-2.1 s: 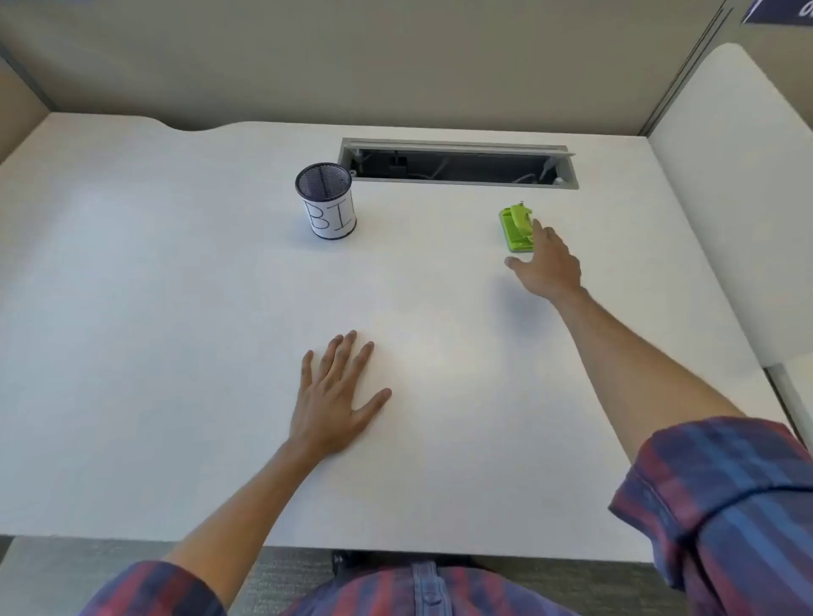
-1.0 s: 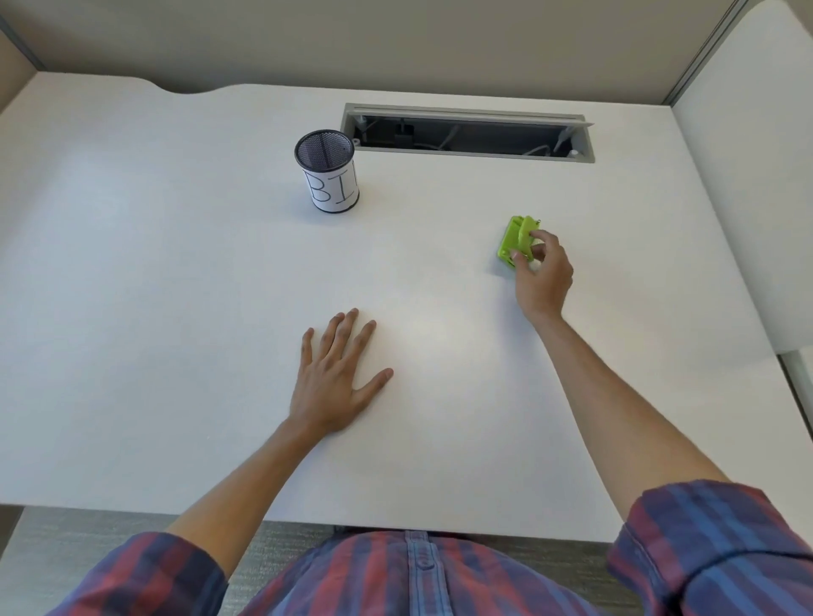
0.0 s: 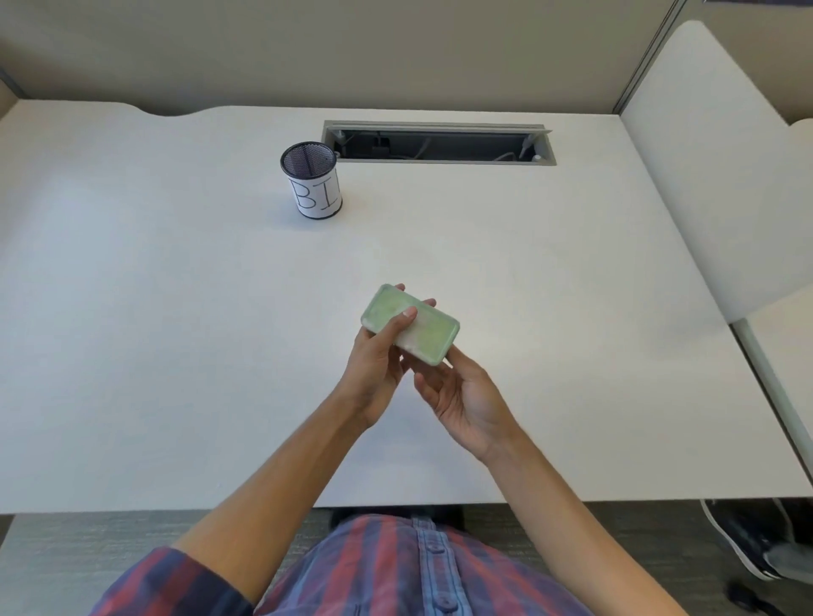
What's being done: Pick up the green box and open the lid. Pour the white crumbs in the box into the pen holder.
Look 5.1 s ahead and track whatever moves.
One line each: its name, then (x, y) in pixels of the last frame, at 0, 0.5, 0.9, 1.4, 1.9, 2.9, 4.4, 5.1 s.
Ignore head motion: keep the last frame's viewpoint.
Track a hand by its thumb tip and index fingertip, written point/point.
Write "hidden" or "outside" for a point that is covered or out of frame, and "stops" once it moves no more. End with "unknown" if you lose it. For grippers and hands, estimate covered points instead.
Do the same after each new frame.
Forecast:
green hole punch box: (410, 325) (390, 340) (388, 352) (392, 377) (391, 394) (398, 412) (390, 375) (392, 340)
translucent plastic lid: (410, 325) (390, 339) (389, 350) (393, 375) (392, 391) (423, 349) (458, 336) (463, 332)
white paper crumbs: hidden hidden hidden hidden hidden (394, 397) (387, 367) (389, 338)
left hand: (415, 313)/(410, 293) (395, 323)/(399, 324) (397, 339)/(403, 342) (383, 336)/(405, 361) (373, 341)/(407, 375) (362, 357)/(420, 375) (373, 328)/(399, 338) (362, 292)/(405, 320)
right hand: (436, 338)/(413, 329) (443, 354)/(444, 337) (406, 392)/(408, 369) (401, 399)/(404, 390) (422, 429)/(410, 406) (479, 363)/(468, 351) (487, 345)/(481, 348) (394, 355)/(415, 321)

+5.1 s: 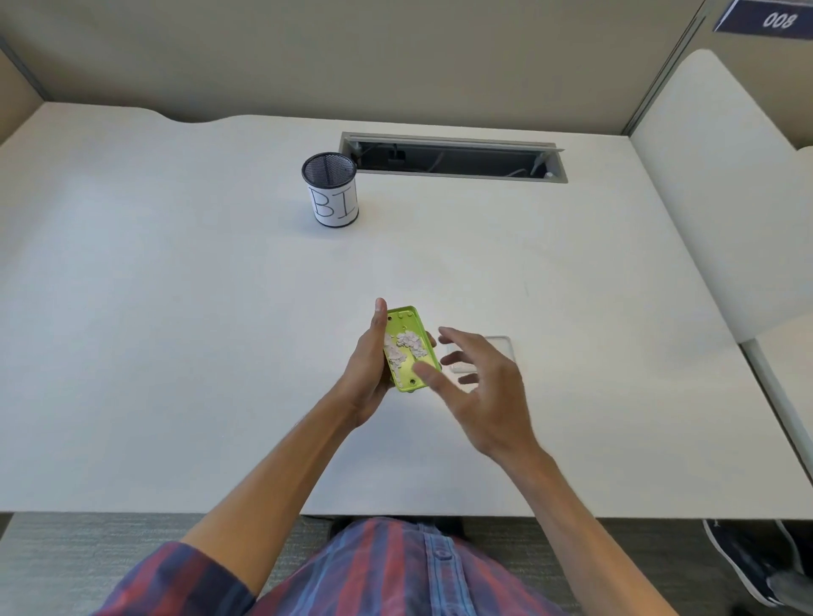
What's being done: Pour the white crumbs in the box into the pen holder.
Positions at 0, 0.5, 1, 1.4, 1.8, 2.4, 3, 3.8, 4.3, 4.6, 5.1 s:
green hole punch box: (410, 348) (422, 312) (430, 299) (438, 287) (431, 284) (437, 276) (438, 282) (397, 284) (394, 275) (427, 271) (443, 322)
black mesh pen holder with white label: (332, 189) (332, 189) (332, 189) (332, 189) (330, 187) (345, 207) (383, 295) (385, 312) stops
white paper crumbs: (405, 347) (416, 315) (426, 304) (434, 296) (429, 294) (437, 284) (436, 289) (384, 318) stops
left hand: (384, 300)/(422, 329) (397, 271)/(439, 309) (372, 252)/(394, 283) (336, 218)/(316, 217) (354, 208)/(300, 182) (366, 225)/(334, 207) (402, 325)/(375, 288) (406, 338)/(373, 300) (403, 339)/(372, 296) (387, 367)/(333, 313) (387, 347)/(398, 380)
right hand: (417, 363)/(436, 330) (402, 335)/(432, 300) (414, 320)/(440, 292) (420, 307)/(450, 281) (414, 304)/(442, 277) (417, 294)/(449, 269) (429, 310)/(444, 264) (426, 281)/(394, 270) (418, 288)/(385, 260) (427, 303)/(433, 255) (434, 353)/(455, 315)

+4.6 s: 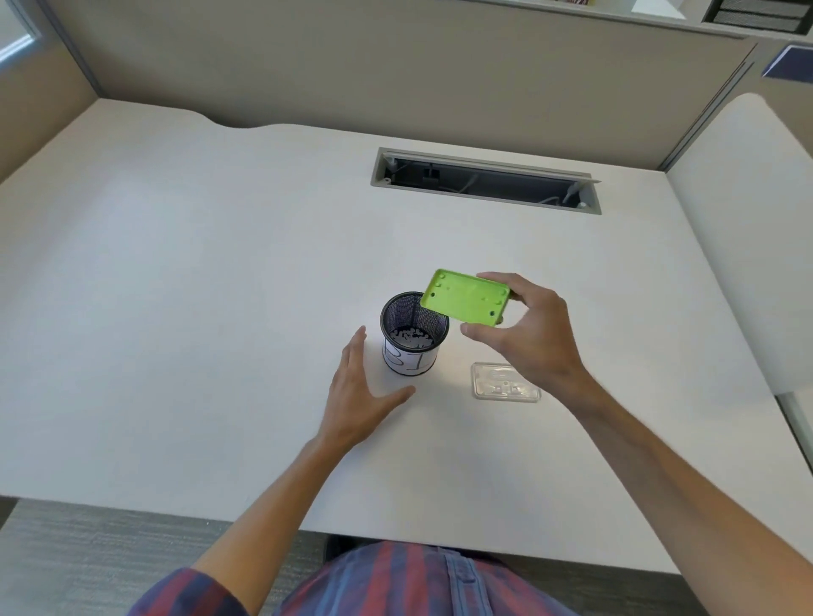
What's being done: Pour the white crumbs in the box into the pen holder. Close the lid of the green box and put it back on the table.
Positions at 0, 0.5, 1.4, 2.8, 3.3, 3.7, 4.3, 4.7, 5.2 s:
green hole punch box: (465, 297) (476, 350) (412, 402) (436, 419) (447, 422) (452, 430) (461, 433) (464, 436) (471, 451)
translucent plastic lid: (506, 382) (506, 382) (498, 383) (459, 410) (449, 421) (450, 427) (459, 430) (462, 433) (470, 448)
left hand: (412, 388)/(361, 328) (418, 371)/(424, 404) (390, 365)/(424, 367) (408, 378)/(455, 386) (415, 381)/(463, 395) (431, 383)/(474, 398) (470, 431)/(481, 410) (471, 430)/(486, 418) (481, 442)/(495, 438)
right hand: (462, 329)/(472, 282) (465, 382)/(489, 344) (505, 408)/(504, 368) (484, 401)/(475, 401) (474, 408)/(472, 396) (459, 427)/(469, 406) (488, 388)/(470, 390) (486, 392)/(472, 392) (469, 393)/(456, 398)

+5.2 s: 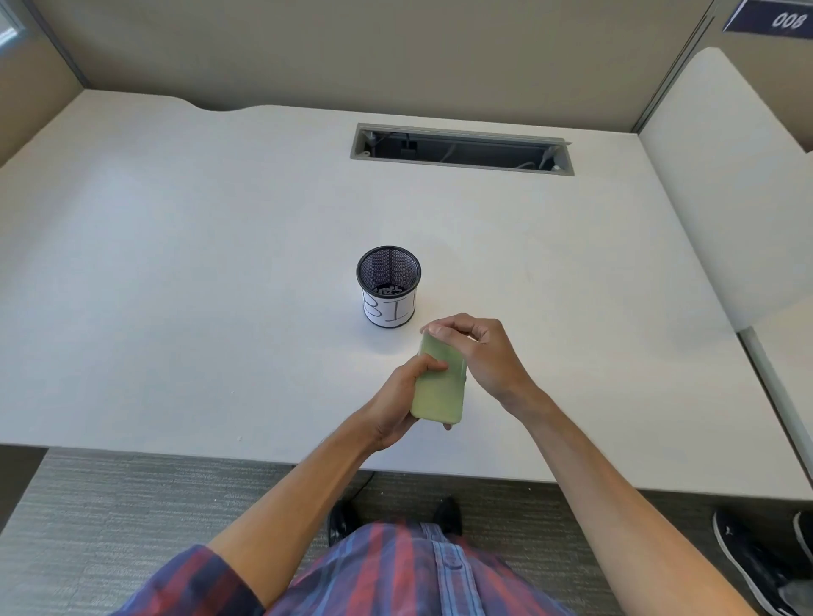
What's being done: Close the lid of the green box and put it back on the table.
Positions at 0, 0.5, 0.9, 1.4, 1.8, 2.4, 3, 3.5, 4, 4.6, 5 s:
green hole punch box: (440, 377) (441, 376) (429, 361) (427, 352) (430, 349) (437, 351) (439, 347) (446, 346) (452, 343) (463, 338) (471, 326)
translucent plastic lid: (440, 377) (441, 376) (429, 361) (426, 352) (430, 349) (436, 351) (437, 347) (438, 352) (435, 342) (451, 345) (458, 333)
left hand: (446, 367)/(462, 367) (446, 362)/(465, 363) (417, 324)/(443, 336) (411, 315)/(443, 332) (414, 314)/(446, 329) (419, 317)/(449, 330) (441, 325)/(442, 327) (444, 337)/(445, 325) (449, 337)/(453, 311) (456, 333)/(459, 303) (462, 325)/(465, 295)
right hand: (435, 325)/(424, 332) (435, 326)/(426, 328) (447, 360)/(458, 341) (448, 380)/(438, 372) (451, 377)/(441, 368) (420, 396)/(439, 373) (455, 365)/(456, 360) (465, 365)/(486, 339) (446, 364)/(452, 345) (448, 358)/(464, 331) (455, 343)/(465, 323)

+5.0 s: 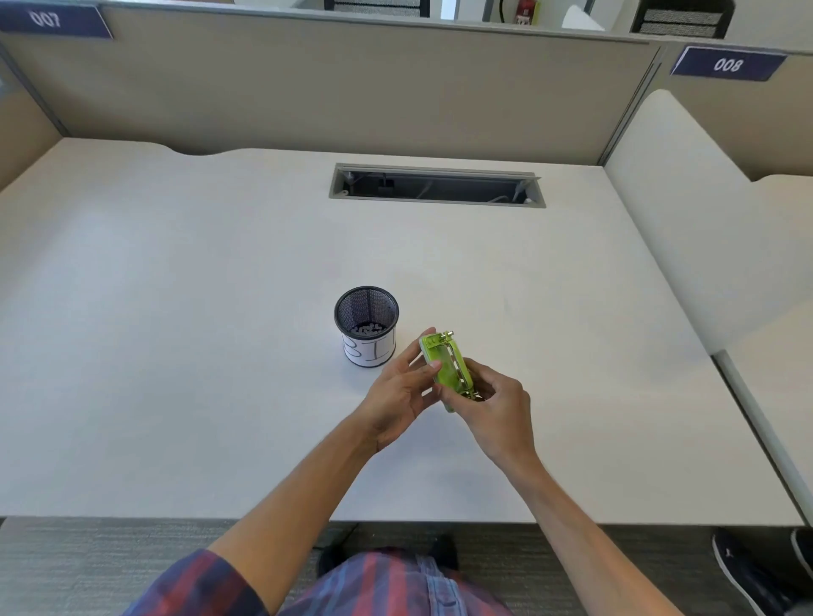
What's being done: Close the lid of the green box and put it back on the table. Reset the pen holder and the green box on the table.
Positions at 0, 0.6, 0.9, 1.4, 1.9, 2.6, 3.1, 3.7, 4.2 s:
green hole punch box: (450, 366) (488, 298) (502, 271) (515, 255) (510, 260) stops
black mesh pen holder with white label: (367, 326) (367, 326) (367, 326) (367, 326) (367, 326) (367, 326) (363, 322) (348, 269) (329, 236)
white paper crumbs: (368, 330) (368, 330) (368, 330) (368, 330) (368, 330) (368, 330) (365, 326) (350, 274) hidden
left hand: (441, 364)/(443, 332) (443, 389)/(430, 346) (443, 391)/(427, 352) (439, 392)/(427, 354) (439, 391)/(426, 354) (389, 375)/(366, 383) (389, 352)/(346, 326) (373, 296)/(337, 279) (348, 262)/(311, 248)
right hand: (434, 384)/(443, 363) (478, 313)/(494, 308) (492, 285)/(515, 282) (510, 267)/(531, 263) (502, 272)/(526, 267) (476, 332)/(492, 312) (477, 335)/(491, 314) (473, 337)/(478, 316) (472, 338)/(478, 317)

